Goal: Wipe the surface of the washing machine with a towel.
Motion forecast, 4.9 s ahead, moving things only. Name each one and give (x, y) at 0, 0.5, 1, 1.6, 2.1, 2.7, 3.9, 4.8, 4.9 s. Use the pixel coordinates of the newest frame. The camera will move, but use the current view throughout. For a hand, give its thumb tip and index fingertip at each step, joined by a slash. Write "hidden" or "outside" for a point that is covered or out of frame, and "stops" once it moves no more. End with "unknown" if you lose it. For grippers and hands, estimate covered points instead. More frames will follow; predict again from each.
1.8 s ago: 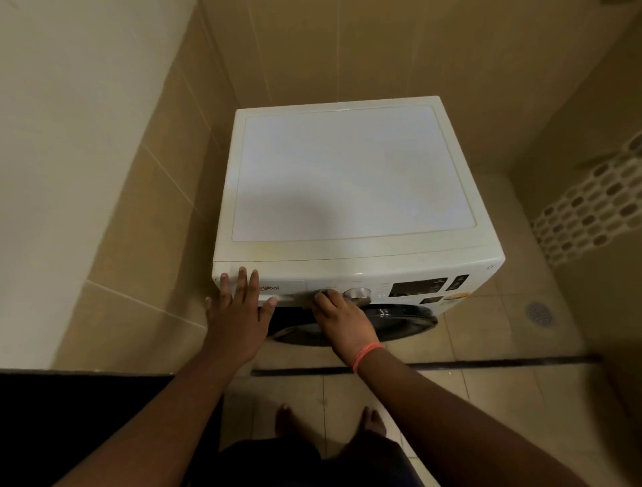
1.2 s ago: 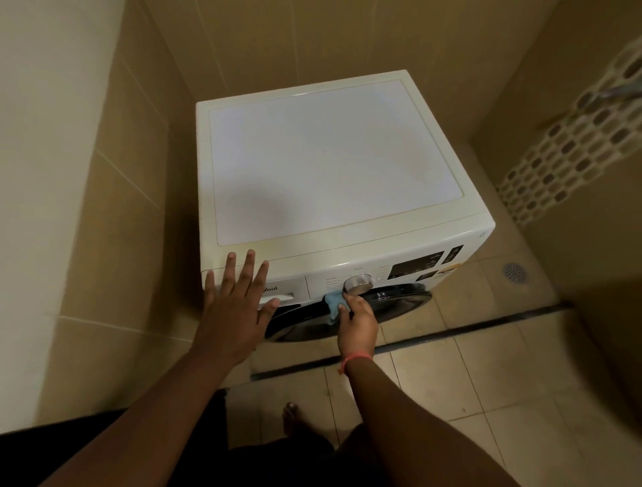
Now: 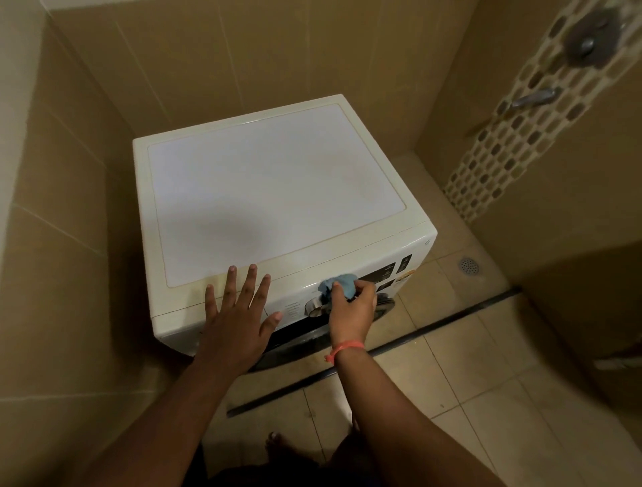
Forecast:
small blue towel: (340, 286) (347, 288) (316, 267) (402, 258) (422, 252) (421, 247) (355, 289) (325, 272) (334, 270)
left hand: (278, 311)/(264, 276) (281, 307)/(269, 271) (300, 293)/(288, 259) (307, 268)/(282, 241) (341, 256)/(321, 226) (402, 242)/(384, 209) (328, 252)/(304, 221) (299, 249)/(281, 214) (298, 245)/(281, 212)
right hand: (340, 283)/(350, 284) (345, 281)/(352, 282) (307, 291)/(306, 272) (404, 260)/(417, 248) (428, 253)/(428, 245) (422, 248)/(437, 239) (356, 293)/(356, 292) (324, 287)/(328, 265) (337, 281)/(337, 260)

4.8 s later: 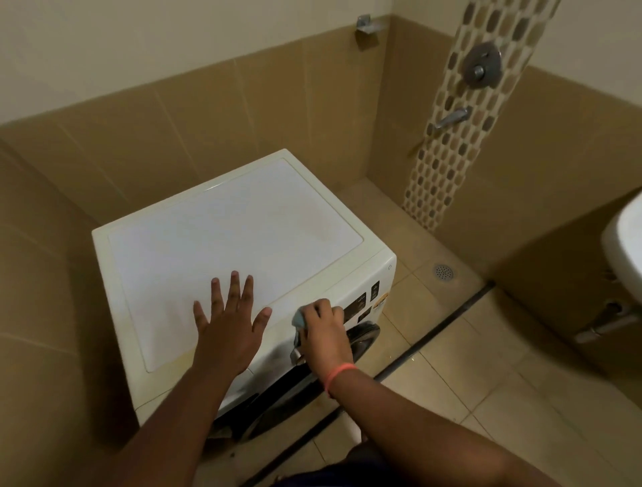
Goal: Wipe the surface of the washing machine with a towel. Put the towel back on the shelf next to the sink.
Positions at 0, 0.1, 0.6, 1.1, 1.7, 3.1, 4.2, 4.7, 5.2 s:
small blue towel: (300, 318) (308, 315) (311, 298) (391, 257) (317, 304) (369, 230) outside outside outside
left hand: (268, 306)/(246, 275) (267, 302)/(246, 273) (268, 303)/(245, 276) (292, 290)/(263, 267) (311, 285)/(280, 263) (361, 256)/(334, 206) outside outside outside
right hand: (303, 333)/(301, 311) (313, 325)/(309, 304) (325, 318)/(311, 306) (400, 262)/(388, 245) (328, 311)/(310, 301) (389, 235)/(370, 232) outside outside outside

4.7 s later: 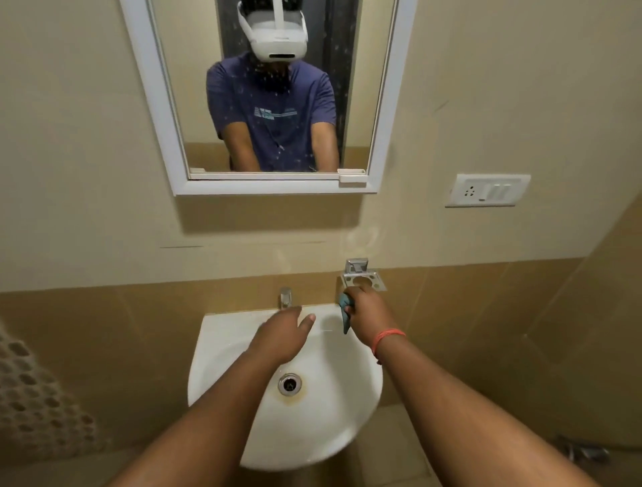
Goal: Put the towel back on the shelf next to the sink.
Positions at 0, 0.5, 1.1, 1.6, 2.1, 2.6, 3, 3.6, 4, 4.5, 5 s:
small blue towel: (345, 310) (369, 272) (374, 271) (368, 271) (367, 273) (379, 268) (383, 272) (371, 278) (364, 277) (365, 280) (370, 275)
left hand: (311, 313)/(300, 305) (362, 272)/(366, 275) (357, 255)/(365, 256) (363, 248)/(369, 255) (357, 260)/(352, 264) (372, 260)/(369, 250) (376, 264)/(368, 256) (351, 264)/(353, 245) (351, 267)/(348, 248) (346, 268)/(344, 261) (352, 259)/(348, 268)
right hand: (357, 312)/(347, 308) (363, 273)/(359, 266) (375, 265)/(381, 263) (371, 259)/(361, 244) (380, 262)/(370, 252) (369, 247)/(375, 245) (371, 245)/(375, 251) (386, 270)/(386, 264) (386, 276)/(388, 259) (386, 271)/(382, 275) (383, 269)/(387, 260)

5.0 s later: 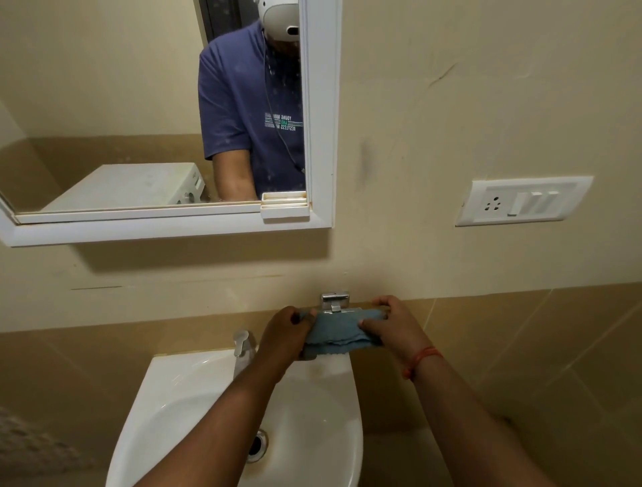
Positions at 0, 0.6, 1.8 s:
small blue towel: (340, 330) (320, 321) (337, 325)
left hand: (315, 308)/(311, 318) (315, 296)/(326, 308) (322, 307)/(322, 312)
right hand: (359, 322)/(369, 305) (322, 328)/(318, 295) (347, 313)/(344, 306)

